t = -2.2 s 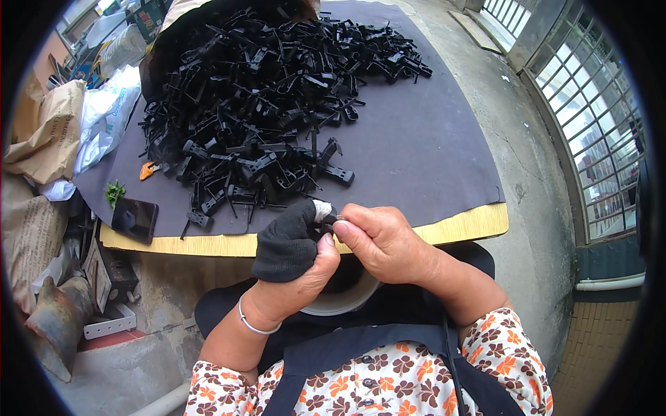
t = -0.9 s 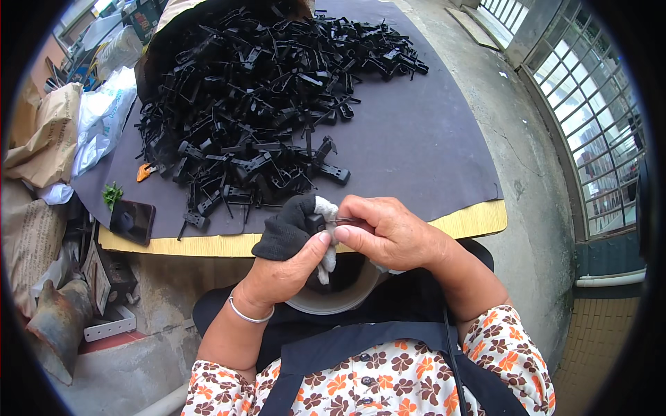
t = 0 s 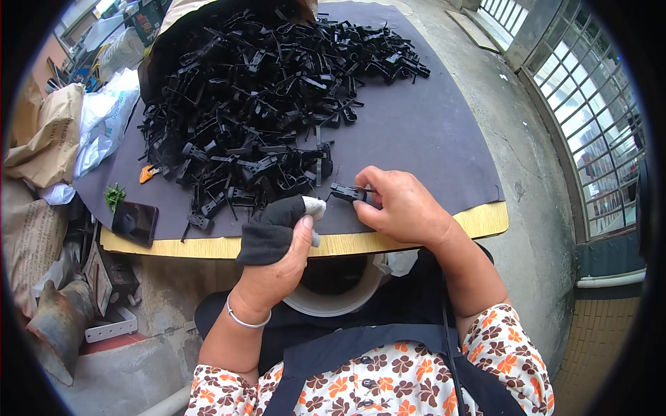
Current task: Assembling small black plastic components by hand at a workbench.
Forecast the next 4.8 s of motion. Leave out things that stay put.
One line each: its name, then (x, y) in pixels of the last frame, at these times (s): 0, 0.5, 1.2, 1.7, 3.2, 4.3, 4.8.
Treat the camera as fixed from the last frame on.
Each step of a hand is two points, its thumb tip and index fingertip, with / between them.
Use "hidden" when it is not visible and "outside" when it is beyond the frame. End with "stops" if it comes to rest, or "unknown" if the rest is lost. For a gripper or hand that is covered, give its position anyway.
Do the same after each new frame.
small metal wrench: (366, 190) (358, 224) (358, 223) (358, 222) (372, 197) (332, 214) (344, 214)
black plastic clip part: (347, 193) (333, 228) (329, 223) (303, 209) hidden hidden hidden
black plastic clip part: (327, 162) (327, 162) (327, 162) (327, 162) (333, 174) (321, 221) (308, 211)
left hand: (309, 220)/(318, 206) (322, 217)/(336, 203) (328, 234)/(334, 202) (310, 218)/(306, 182) (299, 230)/(309, 214) (325, 233)/(326, 201) (317, 228)/(312, 195)
right hand: (363, 198)/(365, 180) (345, 245)/(336, 216) (334, 225)/(345, 232) (348, 229)/(344, 217) (357, 193)/(362, 193) (332, 223)/(342, 227) (337, 226)/(339, 221)

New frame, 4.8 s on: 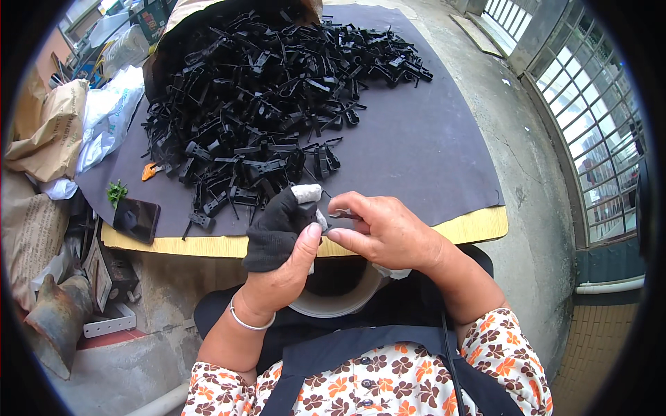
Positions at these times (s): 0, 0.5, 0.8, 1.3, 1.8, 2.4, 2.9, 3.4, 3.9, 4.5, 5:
small metal wrench: (344, 215) (347, 218) (342, 214) (333, 209) (368, 199) (341, 277) (340, 276) (343, 267) (360, 217) hidden hidden
black plastic clip part: (308, 212) (320, 225) (316, 231) (307, 245) hidden hidden hidden hidden hidden hidden hidden
black plastic clip part: (311, 193) (311, 193) (311, 193) (311, 193) (333, 228) (309, 219) (310, 217) (311, 213) (339, 221) (325, 219) (326, 222)
left hand: (318, 229)/(313, 196) (325, 239)/(332, 211) (323, 241)/(325, 218) (307, 252)/(310, 230) (308, 234)/(319, 207) (326, 225)/(319, 206) (322, 225)/(316, 214) (324, 219)/(321, 205) (335, 244)/(344, 212) (326, 234)/(328, 204) (326, 238)/(331, 204)
right hand: (338, 227)/(340, 223) (336, 230)/(343, 226) (327, 237)/(339, 239) (325, 224)/(337, 217) (363, 202)/(367, 202) (327, 268)/(326, 256) (327, 267)/(332, 254) (331, 255)/(329, 242) (327, 236)/(352, 223) (332, 224)/(345, 232) (325, 229)/(333, 236)

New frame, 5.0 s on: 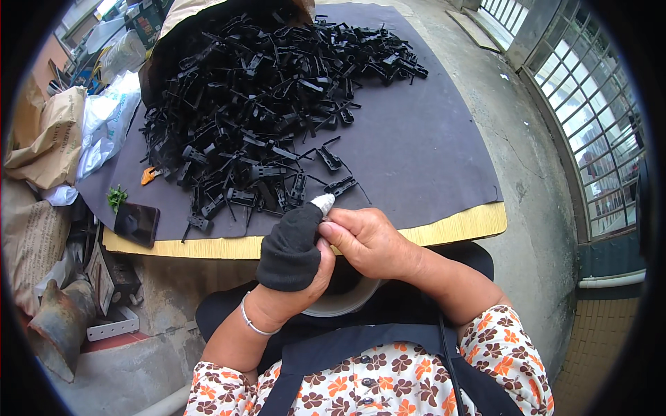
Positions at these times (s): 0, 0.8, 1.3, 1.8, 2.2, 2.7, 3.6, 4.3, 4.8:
small metal wrench: hidden (347, 217) (363, 200) (376, 186) (364, 229) (359, 234) (345, 212) hidden hidden
black plastic clip part: (321, 222) (322, 226) (314, 234) (320, 255) hidden hidden hidden hidden hidden
black plastic clip part: (340, 186) (340, 186) (340, 186) (348, 189) (351, 268) (338, 281) (324, 219) hidden hidden
left hand: (321, 239)/(326, 205) (324, 243)/(333, 212) (322, 243)/(324, 218) (315, 239)/(323, 219) (333, 266)/(356, 243) (341, 289)/(357, 264) (331, 237)/(332, 203) (321, 238)/(328, 204) (320, 233)/(324, 200)
right hand: (321, 230)/(329, 236) (329, 231)/(330, 215) (325, 234)/(335, 239) (373, 189)/(378, 182) (360, 240)/(360, 235) (346, 244)/(352, 250) (334, 220)/(346, 214) (327, 228)/(329, 234) (325, 224)/(331, 234)

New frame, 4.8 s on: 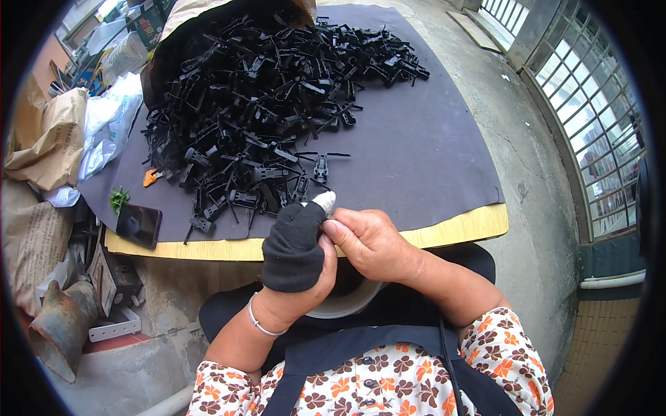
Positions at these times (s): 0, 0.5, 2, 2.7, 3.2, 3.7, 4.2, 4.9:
small metal wrench: hidden (356, 224) (338, 191) (370, 185) (332, 241) (331, 254) (346, 221) (352, 212)
black plastic clip part: (321, 168) (321, 168) (321, 168) (340, 203) (299, 203) (308, 209) (319, 216) (329, 221)
left hand: (322, 235)/(326, 202) (305, 225)/(308, 188) (303, 251)/(323, 241) (296, 219)/(302, 181) (299, 200)/(304, 187) (316, 212)/(312, 193) (318, 228)/(319, 197) (333, 236)/(339, 200)
right hand: (327, 226)/(333, 236) (340, 228)/(339, 220) (336, 200)/(338, 182) (366, 190)/(367, 190) (324, 256)/(337, 231) (338, 244)/(327, 227) (336, 235)/(335, 215) (334, 224)/(353, 218)

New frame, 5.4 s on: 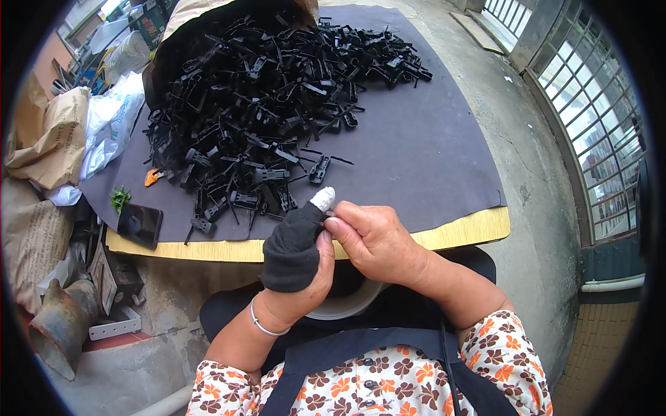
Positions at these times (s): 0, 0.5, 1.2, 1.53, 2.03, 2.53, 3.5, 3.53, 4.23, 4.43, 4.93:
small metal wrench: (352, 221) (351, 228) hidden hidden hidden (367, 197) (366, 243) (366, 245) (355, 290) (352, 302) (345, 329)
black plastic clip part: (326, 218) (306, 209) (318, 227) (317, 231) hidden hidden hidden hidden hidden hidden hidden
black plastic clip part: (319, 170) (319, 170) (319, 170) (319, 170) (319, 170) (337, 246) (297, 250) (301, 256) (335, 336) (322, 330) (292, 314)
left hand: (325, 232)/(329, 200) (315, 225)/(312, 189) (327, 239)/(328, 214) (326, 244)/(327, 221) (317, 246)/(325, 231) (325, 243)/(338, 217) (308, 274)/(311, 231) (307, 278)/(308, 238) (339, 354)/(338, 329) (339, 354)/(337, 338) (301, 336)/(293, 301)
right hand: (331, 222)/(341, 228) (347, 232)/(342, 222) (331, 230)/(343, 233) (328, 236)/(342, 240) (352, 175)/(360, 169) (363, 205)/(365, 207) (341, 276)/(337, 244) (341, 293)/(340, 257) (346, 360)/(361, 346) (337, 346)/(347, 340) (339, 334)/(330, 326)

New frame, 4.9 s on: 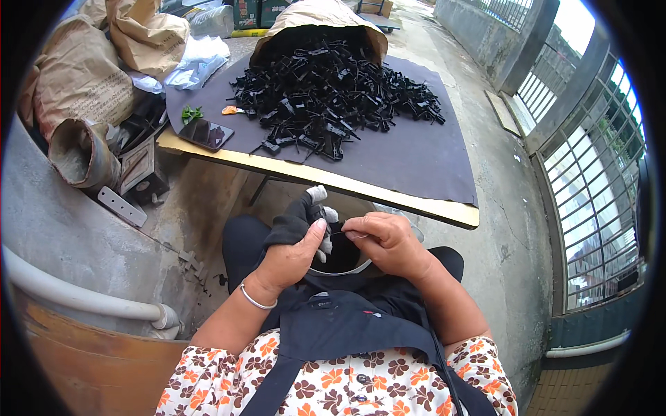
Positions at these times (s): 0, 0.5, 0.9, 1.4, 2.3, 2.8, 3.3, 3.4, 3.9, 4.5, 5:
small metal wrench: (354, 233) (340, 225) hidden hidden hidden (373, 191) (346, 200) (329, 225) (332, 201) (332, 198) (341, 209)
black plastic clip part: hidden hidden hidden hidden (379, 149) (361, 194) (326, 198) (330, 196) (326, 201) (324, 203) (318, 202)
left hand: (323, 223)/(326, 199) (319, 231)/(326, 215) (323, 229)/(326, 216) (332, 291)/(321, 282) (329, 280)/(332, 280) (326, 269)/(329, 263) (330, 206)/(334, 190) (331, 204)/(335, 188) (329, 210)/(335, 200) (325, 208)/(329, 191) (322, 210)/(328, 199)
right hand: (348, 237)/(344, 227) (334, 234)/(340, 228) (325, 223)/(332, 234) (337, 164)/(350, 153) (374, 147)/(392, 152) (367, 196)/(375, 194) (331, 220)/(337, 199) (324, 230)/(327, 208) (331, 204)/(340, 210) (330, 203)/(335, 212) (335, 212)/(336, 210)

